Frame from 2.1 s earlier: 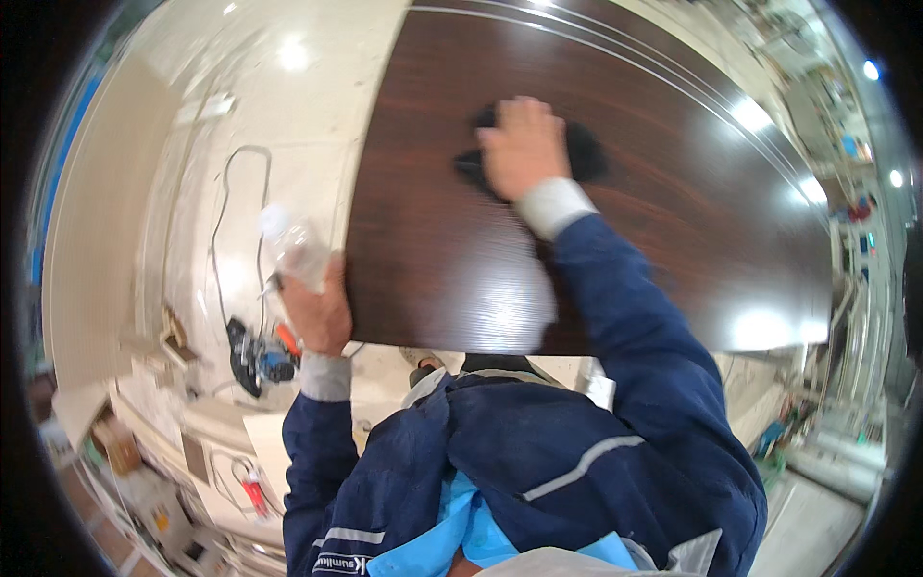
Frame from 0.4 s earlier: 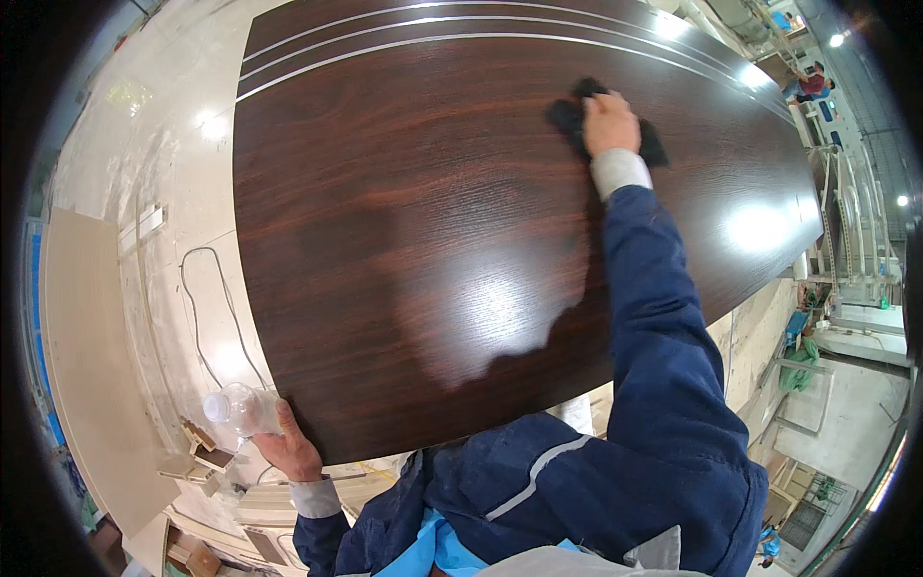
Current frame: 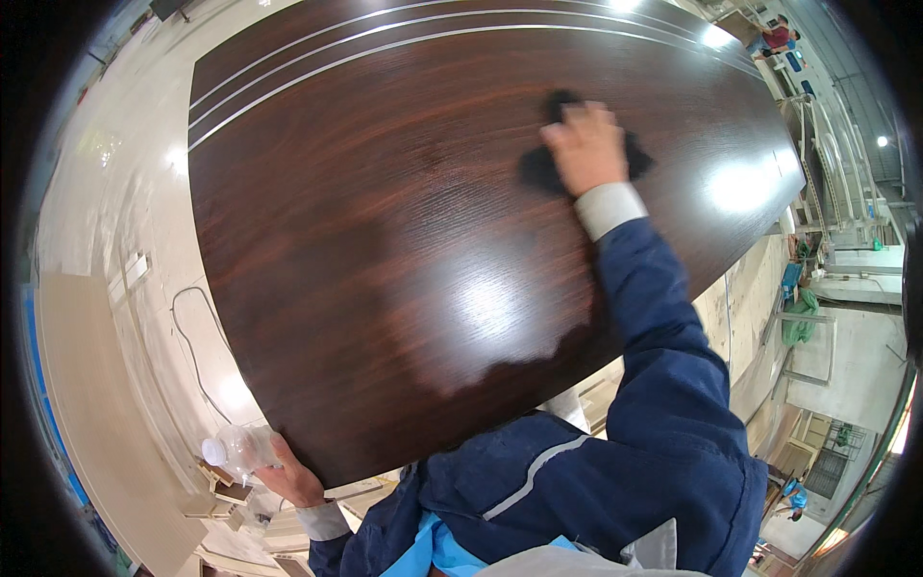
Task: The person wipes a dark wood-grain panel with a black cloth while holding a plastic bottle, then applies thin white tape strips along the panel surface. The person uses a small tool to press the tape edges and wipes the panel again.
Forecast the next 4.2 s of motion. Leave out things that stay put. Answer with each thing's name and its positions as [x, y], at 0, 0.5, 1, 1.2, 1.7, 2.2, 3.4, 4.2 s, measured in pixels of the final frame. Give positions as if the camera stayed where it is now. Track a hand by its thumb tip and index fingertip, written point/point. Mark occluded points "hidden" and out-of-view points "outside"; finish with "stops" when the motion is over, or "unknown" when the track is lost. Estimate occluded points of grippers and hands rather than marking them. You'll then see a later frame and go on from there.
black cloth: [580, 150] [355, 241] [624, 143] [506, 270] [617, 282] [653, 257] [330, 257] [493, 176]
clear plastic bottle: [242, 450] [232, 447] [228, 446] [223, 445] [224, 431] [226, 420] [271, 408] [289, 504]
left hand: [272, 436]/[244, 434] [267, 431]/[243, 433] [262, 434]/[238, 432] [257, 433]/[231, 431] [260, 424]/[235, 419] [263, 421]/[235, 414] [282, 420]/[255, 417] [284, 507]/[272, 506]
right hand: [554, 143]/[562, 128] [337, 257]/[326, 228] [585, 124]/[596, 120] [490, 275]/[487, 227] [613, 254]/[619, 233] [645, 234]/[654, 221] [297, 284]/[279, 244] [447, 155]/[473, 121]

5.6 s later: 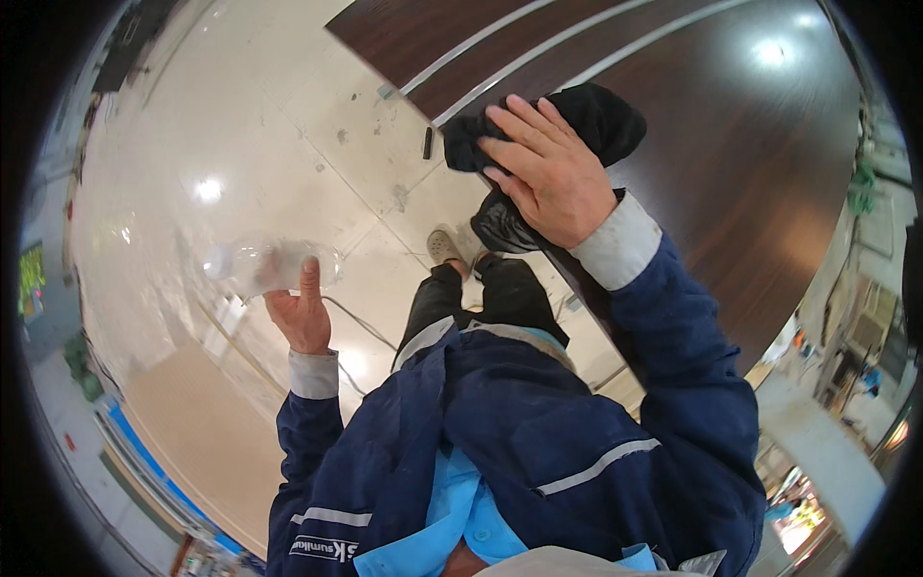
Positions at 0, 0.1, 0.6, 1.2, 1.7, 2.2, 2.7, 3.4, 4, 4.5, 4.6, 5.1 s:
black cloth: [548, 156] [572, 167] [675, 160] [705, 153] [700, 153] [681, 161] [673, 161] [678, 159] [663, 158] [629, 177] [582, 167] [539, 166]
clear plastic bottle: [274, 265] [247, 243] outside [710, 71] [716, 62] stops
left hand: [308, 257]/[278, 242] [282, 234]/[255, 216] outside [685, 29]/outside [537, 7]/[551, 3] [435, 102]/[403, 5] [432, 110]/[401, 9] [441, 108]/[370, 41] [432, 134]/[429, 118] [450, 132]/[458, 124] [443, 143]/[461, 137] [435, 145]/[461, 148]
right hand: [496, 174]/[493, 146] [524, 187]/[537, 169] [635, 119]/[642, 104] [669, 111]/[704, 81] [681, 117]/[713, 92] [677, 112]/[708, 87] [671, 120]/[703, 94] [675, 110]/[703, 85] [662, 111]/[690, 102] [584, 154]/[621, 116] [531, 152]/[550, 101] [487, 163]/[496, 134]

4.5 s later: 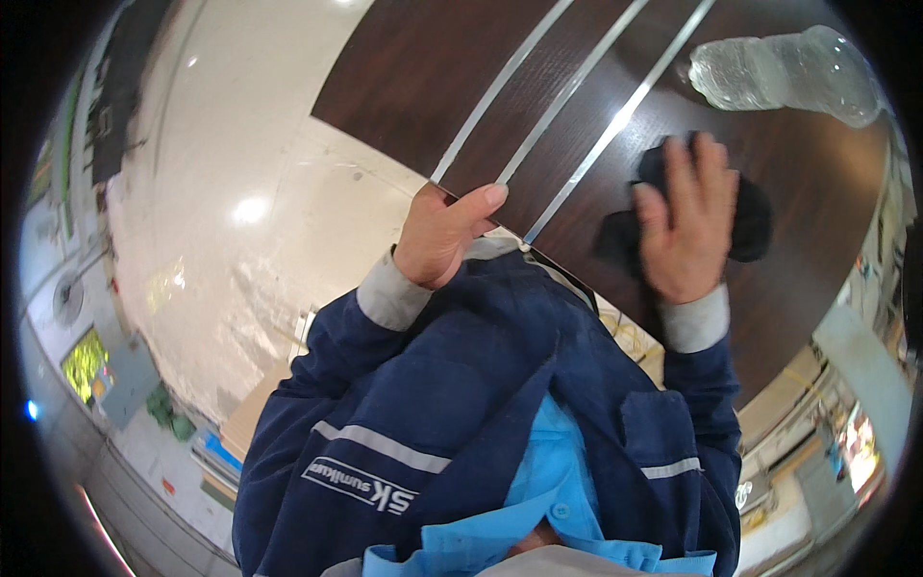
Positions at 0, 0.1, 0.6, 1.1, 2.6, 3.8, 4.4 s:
black cloth: [687, 211] [642, 223] [599, 221] [578, 214] [602, 223] [662, 241] [770, 205]
left hand: [493, 190]/[497, 162] [490, 203]/[504, 178] [482, 205]/[508, 192] [433, 145]/[460, 136] [449, 149]/[446, 44] [454, 145]/[430, 55] [470, 166]/[470, 142]
right hand: [638, 184]/[672, 137] [583, 198]/[595, 144] [539, 212]/[543, 184] [512, 188]/[517, 171] [586, 169]/[603, 168] [647, 190]/[690, 168] [749, 223]/[750, 223]

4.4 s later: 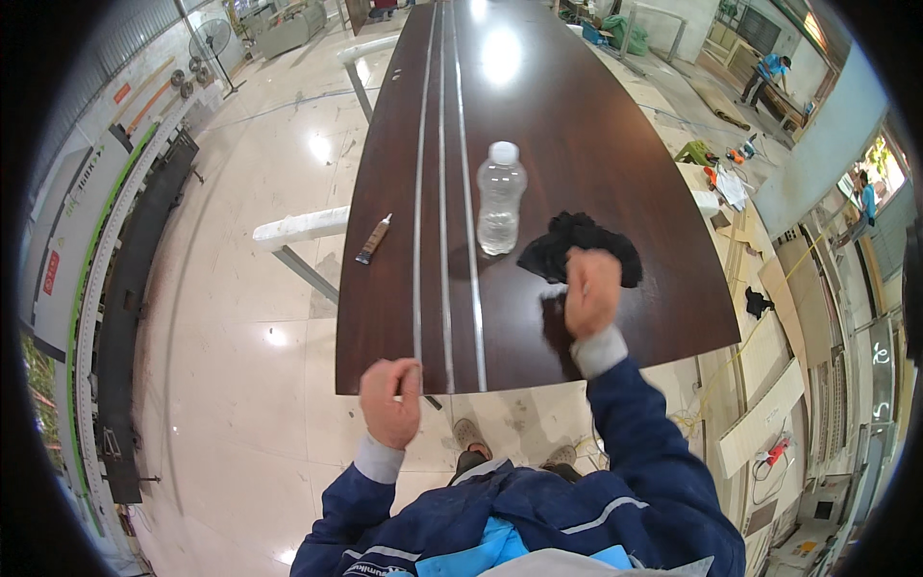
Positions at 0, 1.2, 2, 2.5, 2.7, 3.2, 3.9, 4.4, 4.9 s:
small metal blade: hidden hidden hidden hidden [538, 18] [538, 18] [516, 29] [519, 21] [533, 109]
left hand: [427, 375]/[419, 365] [774, 372]/[772, 358] [774, 244]/[767, 233] [695, 132]/[689, 136] [630, 105]/[602, 99] [572, 83]/[543, 81] [571, 77]/[543, 79] [577, 77]/[553, 81] [702, 218]/[699, 239]
right hand: [573, 272]/[576, 270] [772, 378]/[770, 379] [774, 245]/[772, 247] [724, 152]/[724, 157] [693, 118]/[693, 123] [581, 39]/[582, 45] [520, 29]/[518, 29] [521, 25]/[520, 28] [549, 115]/[536, 117]

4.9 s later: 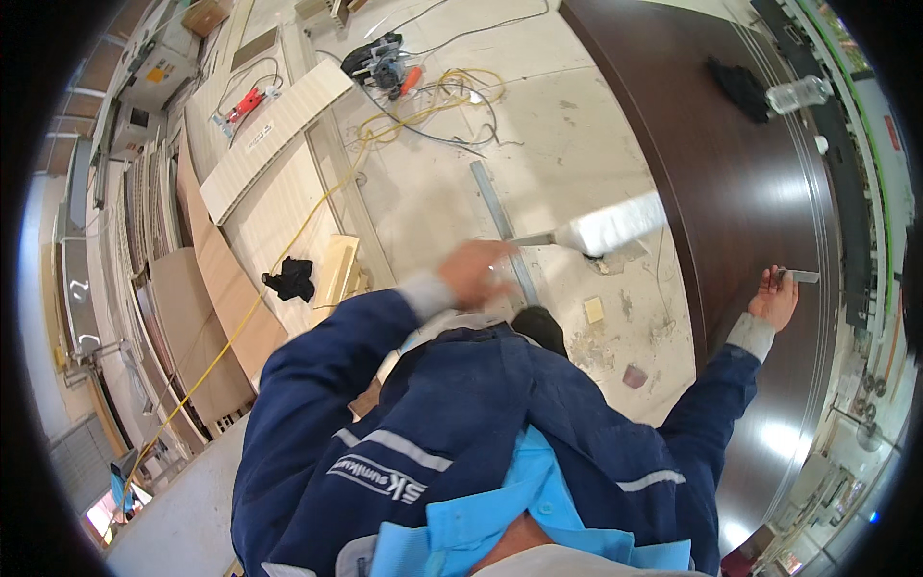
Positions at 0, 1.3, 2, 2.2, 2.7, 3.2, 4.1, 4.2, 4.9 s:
small metal blade: [799, 276] [732, 16] outside outside [761, 25] [761, 35] stops
left hand: [506, 290]/[505, 252] [413, 18]/[402, 20] outside outside [765, 56]/[782, 72] [763, 56]/[779, 76] unknown
right hand: [789, 275]/[791, 271] [733, 21]/[735, 26] outside outside [741, 32]/[746, 36] stops

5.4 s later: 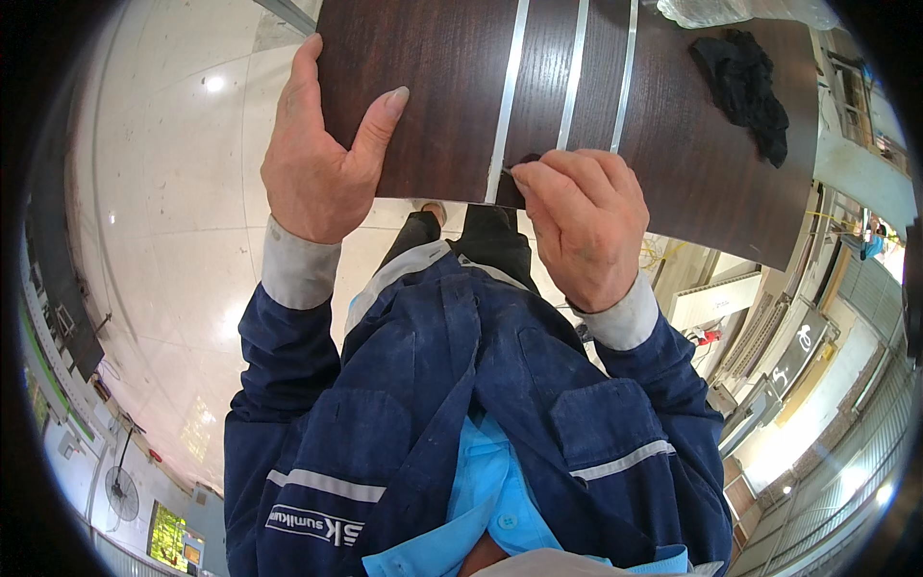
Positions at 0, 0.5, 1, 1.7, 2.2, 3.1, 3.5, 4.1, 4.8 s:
small metal blade: [509, 170] [508, 181] [510, 175] [511, 162] [513, 171] [518, 151] [518, 159] [515, 175] [518, 154]

